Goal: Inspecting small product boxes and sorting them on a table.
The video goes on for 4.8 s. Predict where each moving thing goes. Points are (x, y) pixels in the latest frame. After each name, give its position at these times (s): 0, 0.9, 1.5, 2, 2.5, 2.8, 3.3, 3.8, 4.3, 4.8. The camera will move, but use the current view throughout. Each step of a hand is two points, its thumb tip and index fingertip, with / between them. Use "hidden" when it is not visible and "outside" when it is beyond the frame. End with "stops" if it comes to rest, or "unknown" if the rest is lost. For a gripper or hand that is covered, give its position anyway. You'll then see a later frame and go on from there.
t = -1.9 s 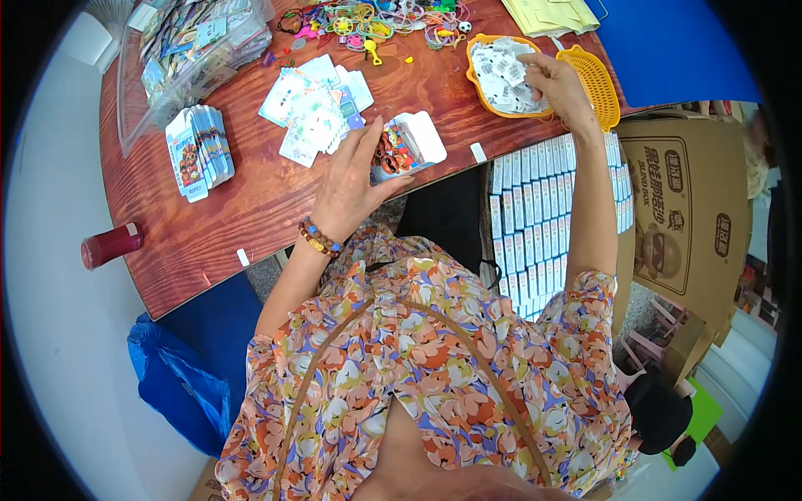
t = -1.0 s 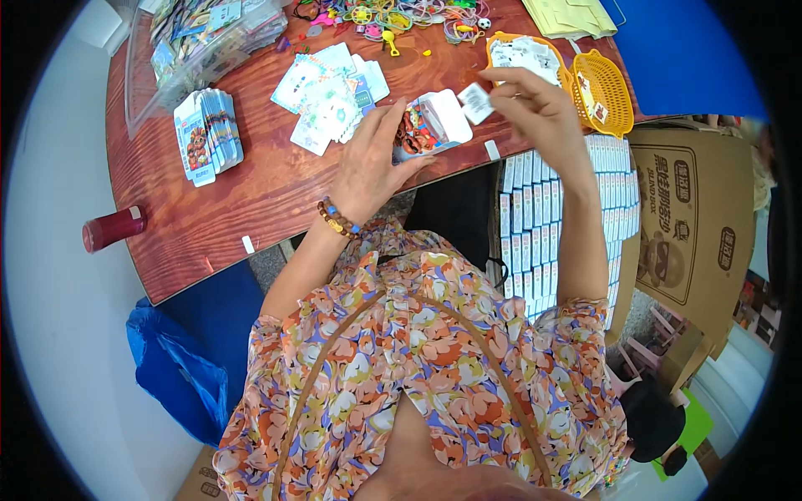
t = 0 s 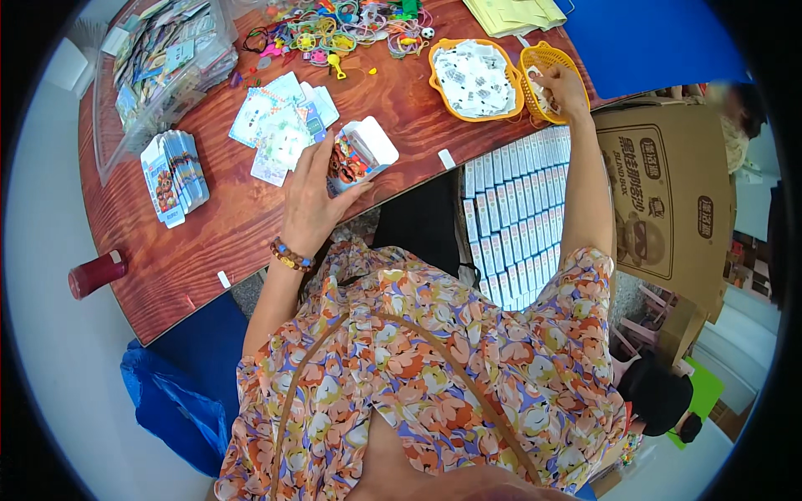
blue cartoon product box: (357, 157) (339, 152) (307, 146) (314, 144) (290, 151) (299, 137) (301, 140) (308, 142) (315, 174) (322, 183)
yellow plastic toy with stem: (336, 64) (336, 64) (346, 56) (316, 130) hidden hidden hidden hidden hidden hidden
yellow wheel-shaped toy: (306, 41) (306, 41) (306, 41) (306, 41) (316, 41) (314, 74) hidden hidden hidden hidden
left hand: (367, 186)/(333, 131) (355, 176)/(314, 129) (323, 170)/(276, 133) (327, 166)/(285, 124) (310, 173)/(262, 143) (315, 162)/(266, 129) (320, 162)/(268, 130) (323, 160)/(281, 127) (306, 175)/(283, 149) (316, 182)/(303, 160)
right hand: (536, 76)/(546, 81) (352, 132)/(353, 125) (366, 66)/(373, 63) (325, 117)/(334, 115) (316, 42)/(331, 32) (327, 60)/(325, 64) (326, 111)/(323, 102) (328, 146)/(322, 122) (339, 148)/(328, 138) (337, 153)/(325, 146)

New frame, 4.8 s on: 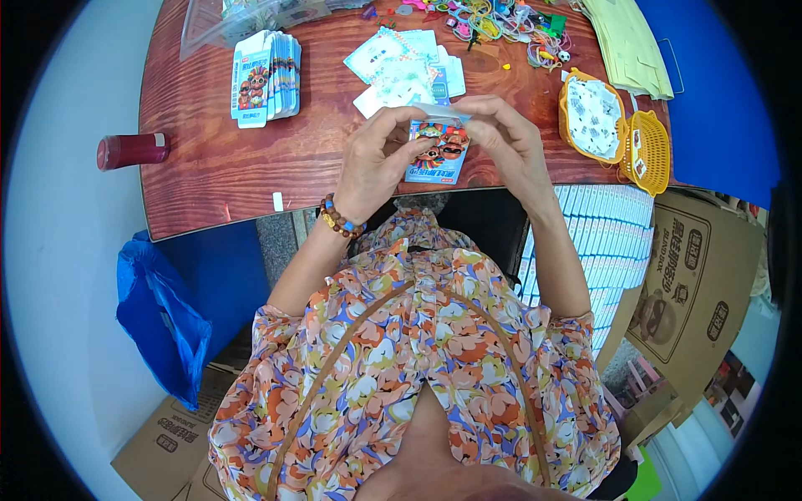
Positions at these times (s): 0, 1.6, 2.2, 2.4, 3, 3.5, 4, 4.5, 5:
blue cartoon product box: (437, 148) (449, 180) (457, 180) (463, 189) (578, 220) (597, 289) hidden hidden hidden
blue cartoon product box: (252, 83) (252, 83) (252, 83) (252, 83) (252, 83) (252, 83) (252, 83) (252, 83) (272, 78)
left hand: (430, 144)/(425, 118) (451, 174)/(445, 130) (450, 168)/(449, 145) (457, 180)/(454, 153) (487, 196)/(502, 162) (411, 159)/(421, 132) (405, 121)/(381, 72) (396, 102)/(349, 50) (302, 91)/(244, 70)
right hand: (468, 127)/(457, 116) (473, 156)/(467, 150) (485, 172)/(482, 142) (490, 177)/(483, 155) (592, 232)/(586, 220) (598, 290)/(598, 285) (602, 301)/(609, 291) (653, 256)/(668, 248) (532, 141)/(526, 114)

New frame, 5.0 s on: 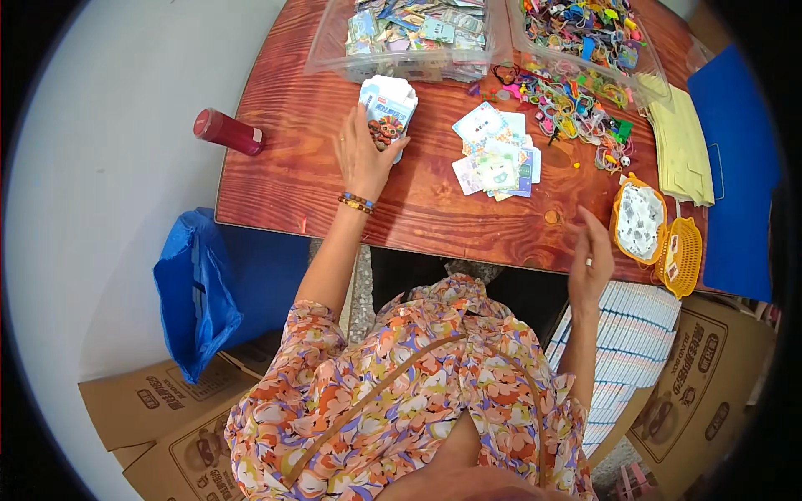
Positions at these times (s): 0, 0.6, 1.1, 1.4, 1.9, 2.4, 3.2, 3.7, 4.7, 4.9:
blue cartoon product box: (386, 121) (495, 192) (504, 188) (501, 213) (509, 231) (516, 245) (514, 250) (518, 254) stops
left hand: (404, 141)/(360, 105) (488, 227)/(473, 160) (506, 215)/(487, 170) (494, 215)/(486, 180) (501, 229)/(504, 190) (509, 243)/(511, 204) (509, 252)/(510, 196) (512, 251)/(522, 209) (513, 250)/(527, 220) (510, 245)/(523, 218)
right hand: (585, 235)/(585, 210) (514, 188)/(515, 159) (517, 202)/(528, 181) (525, 200)/(524, 186) (533, 209)/(533, 198) (545, 210)/(536, 203) (540, 236)/(533, 214) (540, 242)/(537, 214) (543, 243)/(541, 222) (544, 240)/(539, 224)

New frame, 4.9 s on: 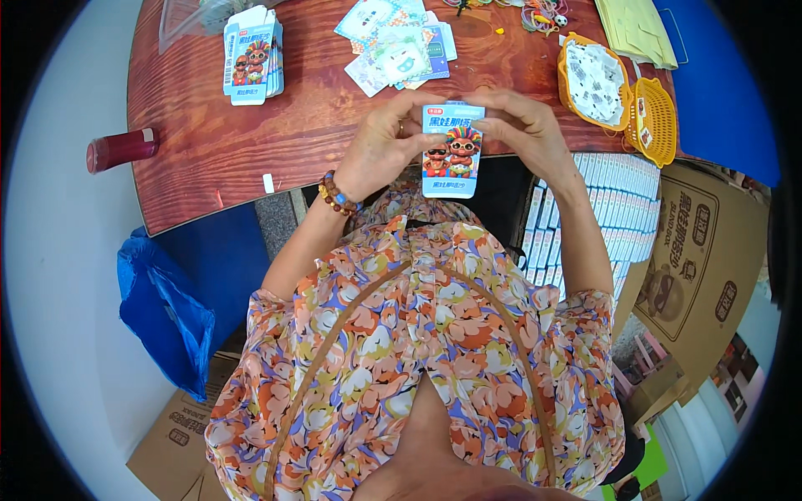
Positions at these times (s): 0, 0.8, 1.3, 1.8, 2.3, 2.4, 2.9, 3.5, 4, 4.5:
blue cartoon product box: (451, 150) (333, 104) (394, 90) (412, 87) (410, 82) (412, 80) (407, 76) (454, 96) (454, 95) (483, 97)
pale green zigzag-edged card: (401, 56) (405, 57) (449, 46) (443, 63) (434, 60) (431, 66) hidden hidden hidden hidden
left hand: (441, 139)/(447, 105) (378, 126)/(327, 87) (407, 125)/(368, 67) (419, 115)/(386, 59) (418, 112)/(381, 53) (417, 112)/(380, 52) (417, 109)/(383, 52) (455, 130)/(435, 68) (454, 131)/(435, 67) (477, 134)/(468, 65)
right hand: (482, 124)/(469, 106) (412, 69)/(417, 31) (478, 40)/(473, 38) (479, 66)/(476, 64) (466, 73)/(467, 72) (461, 78)/(466, 74) (563, 80)/(568, 71) (590, 77)/(590, 77) (584, 72)/(584, 68) (597, 80)/(604, 65)

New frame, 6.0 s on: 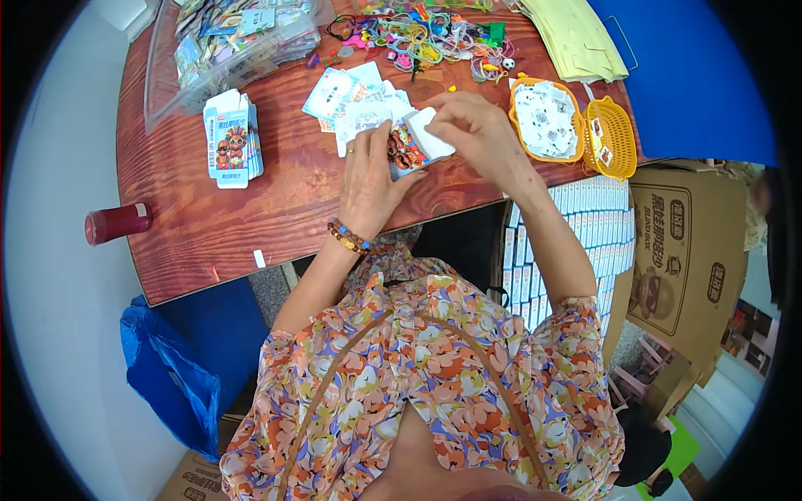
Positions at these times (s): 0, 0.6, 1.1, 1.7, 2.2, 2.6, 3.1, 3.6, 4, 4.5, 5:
blue cartoon product box: (415, 143) (378, 133) (405, 136) (394, 146) (414, 148) (416, 143) (428, 158) (431, 158) (442, 154) (425, 139) (419, 169)
white loop toy: hidden (465, 28) (431, 120) hidden hidden hidden hidden hidden hidden hidden hidden
translucent plastic disc: hidden hidden hidden (446, 90) (431, 134) hidden hidden hidden hidden hidden hidden
small picture sticker: hidden hidden hidden hidden hidden hidden (596, 125) (601, 122) (471, 137) hidden hidden
left hand: (416, 175)/(388, 122) (391, 165)/(352, 118) (411, 174)/(387, 113) (402, 180)/(371, 122) (412, 182)/(388, 124) (417, 177)/(390, 122) (432, 192)/(412, 135) (436, 191)/(416, 132) (440, 186)/(419, 130) (431, 172)/(395, 119) (405, 164)/(394, 133)
right hand: (442, 114)/(443, 107) (471, 36)/(476, 38) (453, 121)/(441, 112) (452, 92)/(453, 76) (429, 122)/(429, 124) (447, 125)/(439, 117) (594, 114)/(595, 115) (606, 122)/(610, 124) (485, 131)/(483, 124) (450, 157)/(453, 136) (446, 162)/(438, 139)

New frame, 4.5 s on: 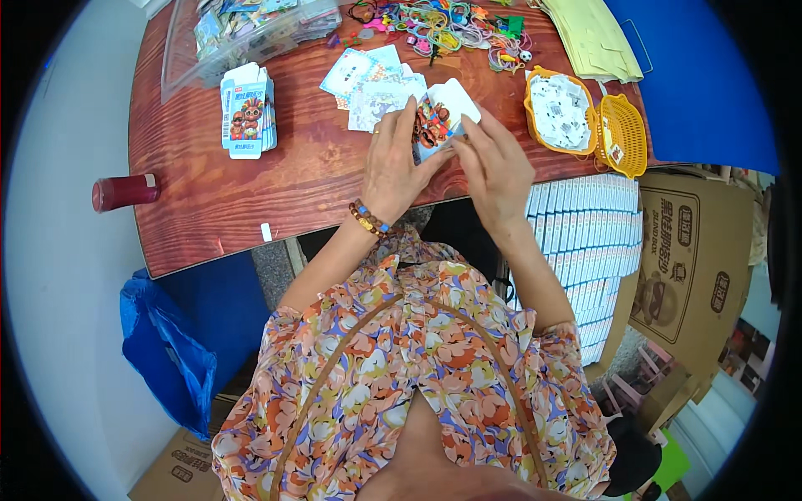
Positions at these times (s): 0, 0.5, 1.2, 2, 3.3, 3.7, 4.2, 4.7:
blue cartoon product box: (441, 120) (433, 150) (437, 168) (436, 182) (444, 187) (454, 184) (554, 217) (609, 282)
left hand: (445, 155)/(412, 99) (420, 143)/(410, 112) (420, 162)/(418, 142) (424, 170)/(409, 138) (429, 173)/(430, 142) (440, 178)/(442, 145) (469, 198)/(476, 167) (412, 190)/(422, 163)
right hand: (465, 139)/(469, 118) (460, 145)/(454, 121) (461, 134)/(451, 127) (457, 157)/(446, 142) (464, 179)/(460, 154) (471, 189)/(473, 145) (566, 229)/(563, 216) (601, 281)/(606, 273)

